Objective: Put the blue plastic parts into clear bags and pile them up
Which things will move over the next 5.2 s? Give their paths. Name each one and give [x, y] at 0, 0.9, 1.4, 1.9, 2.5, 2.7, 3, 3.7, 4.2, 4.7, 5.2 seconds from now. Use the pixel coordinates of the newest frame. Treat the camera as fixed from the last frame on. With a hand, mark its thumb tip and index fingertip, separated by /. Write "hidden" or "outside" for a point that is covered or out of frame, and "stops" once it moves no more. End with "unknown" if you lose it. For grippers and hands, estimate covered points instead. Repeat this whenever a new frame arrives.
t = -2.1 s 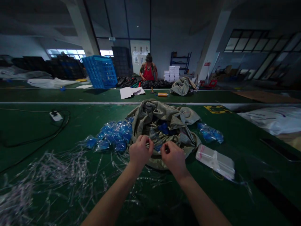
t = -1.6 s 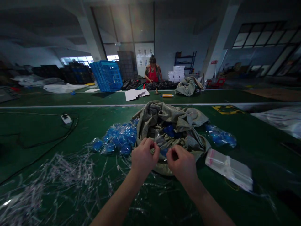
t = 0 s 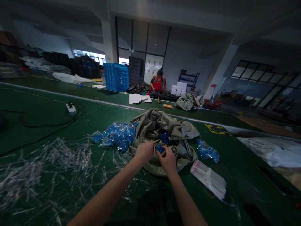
clear plastic bag: [156, 149] [153, 138] [156, 137] [160, 141] [155, 147] [156, 149] [155, 145] [153, 146] stops
blue plastic part: [159, 149] [157, 144] [158, 143] [163, 143] [158, 148] [158, 149] [155, 143] [154, 145] [152, 148] stops
left hand: [154, 146]/[153, 147] [155, 150]/[155, 149] [154, 149]/[154, 151] [147, 148]/[150, 149] [153, 147]/[155, 142] [155, 148]/[155, 143] [151, 142]/[151, 141] [149, 142]/[148, 137] [149, 141]/[150, 141] stops
right hand: [159, 152]/[160, 148] [158, 149]/[158, 148] [159, 148]/[160, 144] [163, 150]/[167, 145] [160, 154]/[162, 147] [159, 154]/[160, 147] [166, 147]/[167, 146] [158, 146]/[158, 147] [157, 148]/[158, 148] stops

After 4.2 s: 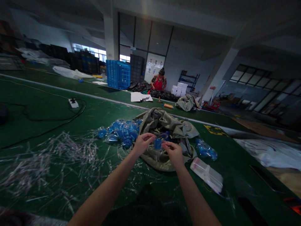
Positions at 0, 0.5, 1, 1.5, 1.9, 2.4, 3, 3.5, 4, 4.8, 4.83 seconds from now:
clear plastic bag: [158, 143] [157, 143] [157, 143] [157, 142] [155, 143] [156, 147] [156, 148] [152, 152] [153, 155] stops
blue plastic part: [158, 144] [157, 143] [156, 144] [156, 144] [154, 145] [155, 150] [155, 152] [152, 156] [152, 159] stops
left hand: [155, 137]/[156, 137] [155, 137]/[155, 136] [154, 137]/[155, 137] [154, 137]/[155, 138] [152, 138]/[153, 139] [150, 139]/[149, 139] [150, 140]/[149, 141] [147, 145]/[146, 144] [157, 148]/[158, 148] [154, 145]/[154, 145] [154, 145]/[154, 145]
right hand: [163, 144]/[163, 144] [163, 145]/[163, 145] [161, 144]/[161, 145] [161, 144]/[160, 145] [161, 145]/[160, 146] [164, 144]/[164, 145] [162, 145]/[163, 146] [159, 147]/[158, 147] [158, 149]/[155, 148] stops

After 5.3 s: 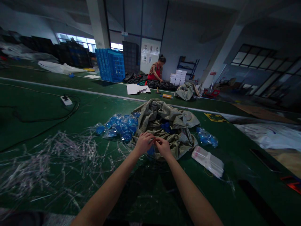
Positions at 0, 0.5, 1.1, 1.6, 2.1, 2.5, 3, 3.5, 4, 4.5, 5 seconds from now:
left hand: [154, 140]/[156, 139] [152, 138]/[154, 139] [129, 127]/[130, 128] [148, 139]/[148, 139] [146, 139]/[146, 140] [148, 147]/[148, 148] [148, 150]/[149, 150] [147, 148]/[148, 150] [146, 143]/[146, 144] stops
right hand: [155, 141]/[153, 141] [155, 142]/[153, 142] [159, 139]/[159, 140] [158, 139]/[158, 138] [159, 143]/[158, 142] [156, 146]/[156, 146] [157, 145]/[156, 146] [159, 145]/[157, 146] [160, 143]/[159, 145] [158, 143]/[157, 142] [159, 153]/[159, 149]

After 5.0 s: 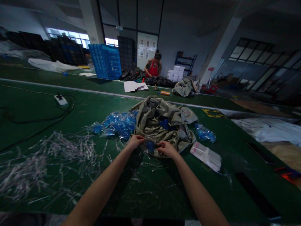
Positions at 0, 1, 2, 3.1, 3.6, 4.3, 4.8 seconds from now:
right hand: [158, 150]/[157, 146] [154, 140]/[154, 140] [154, 141]/[153, 139] [153, 140]/[153, 141] [154, 140]/[153, 142] [153, 144]/[153, 146] [155, 144]/[154, 147]

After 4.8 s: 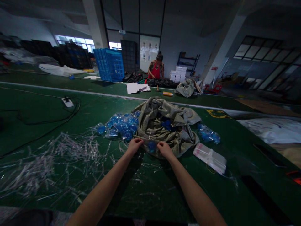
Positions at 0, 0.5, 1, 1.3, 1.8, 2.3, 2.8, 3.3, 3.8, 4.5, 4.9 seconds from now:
left hand: [144, 141]/[144, 142] [144, 142]/[144, 143] [144, 142]/[144, 143] [145, 142]/[145, 142] [146, 143]/[145, 142] [146, 143]/[144, 144] [147, 141]/[146, 146] [148, 145]/[147, 150] [150, 151]/[149, 151] [152, 148]/[151, 149] [150, 147]/[147, 148]
right hand: [157, 145]/[156, 148] [155, 141]/[155, 143] [156, 139]/[155, 140] [155, 138]/[154, 137] [156, 140]/[155, 139] [157, 140]/[156, 140] [157, 141]/[156, 140] [159, 143]/[160, 145] [160, 145]/[160, 146] [160, 146]/[160, 148] [161, 145]/[160, 144]

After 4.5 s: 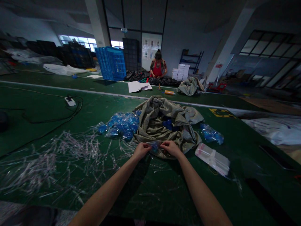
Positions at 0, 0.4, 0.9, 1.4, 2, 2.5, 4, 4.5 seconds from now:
clear plastic bag: [155, 147] [152, 144] [148, 145] [148, 146] [149, 147] [148, 151] hidden hidden
blue plastic part: [154, 148] [151, 145] [147, 145] [146, 146] [149, 147] [150, 152] hidden hidden
left hand: [152, 148]/[151, 149] [150, 147]/[147, 148] [145, 148]/[143, 149] [143, 149]/[141, 150] [146, 150]/[144, 151] [150, 156]/[147, 152] unknown
right hand: [161, 146]/[161, 148] [162, 145]/[161, 144] [155, 145]/[155, 143] [157, 144]/[156, 145] [155, 146]/[155, 146] [155, 149]/[156, 150] [184, 167]/[180, 159] [193, 176]/[190, 172]

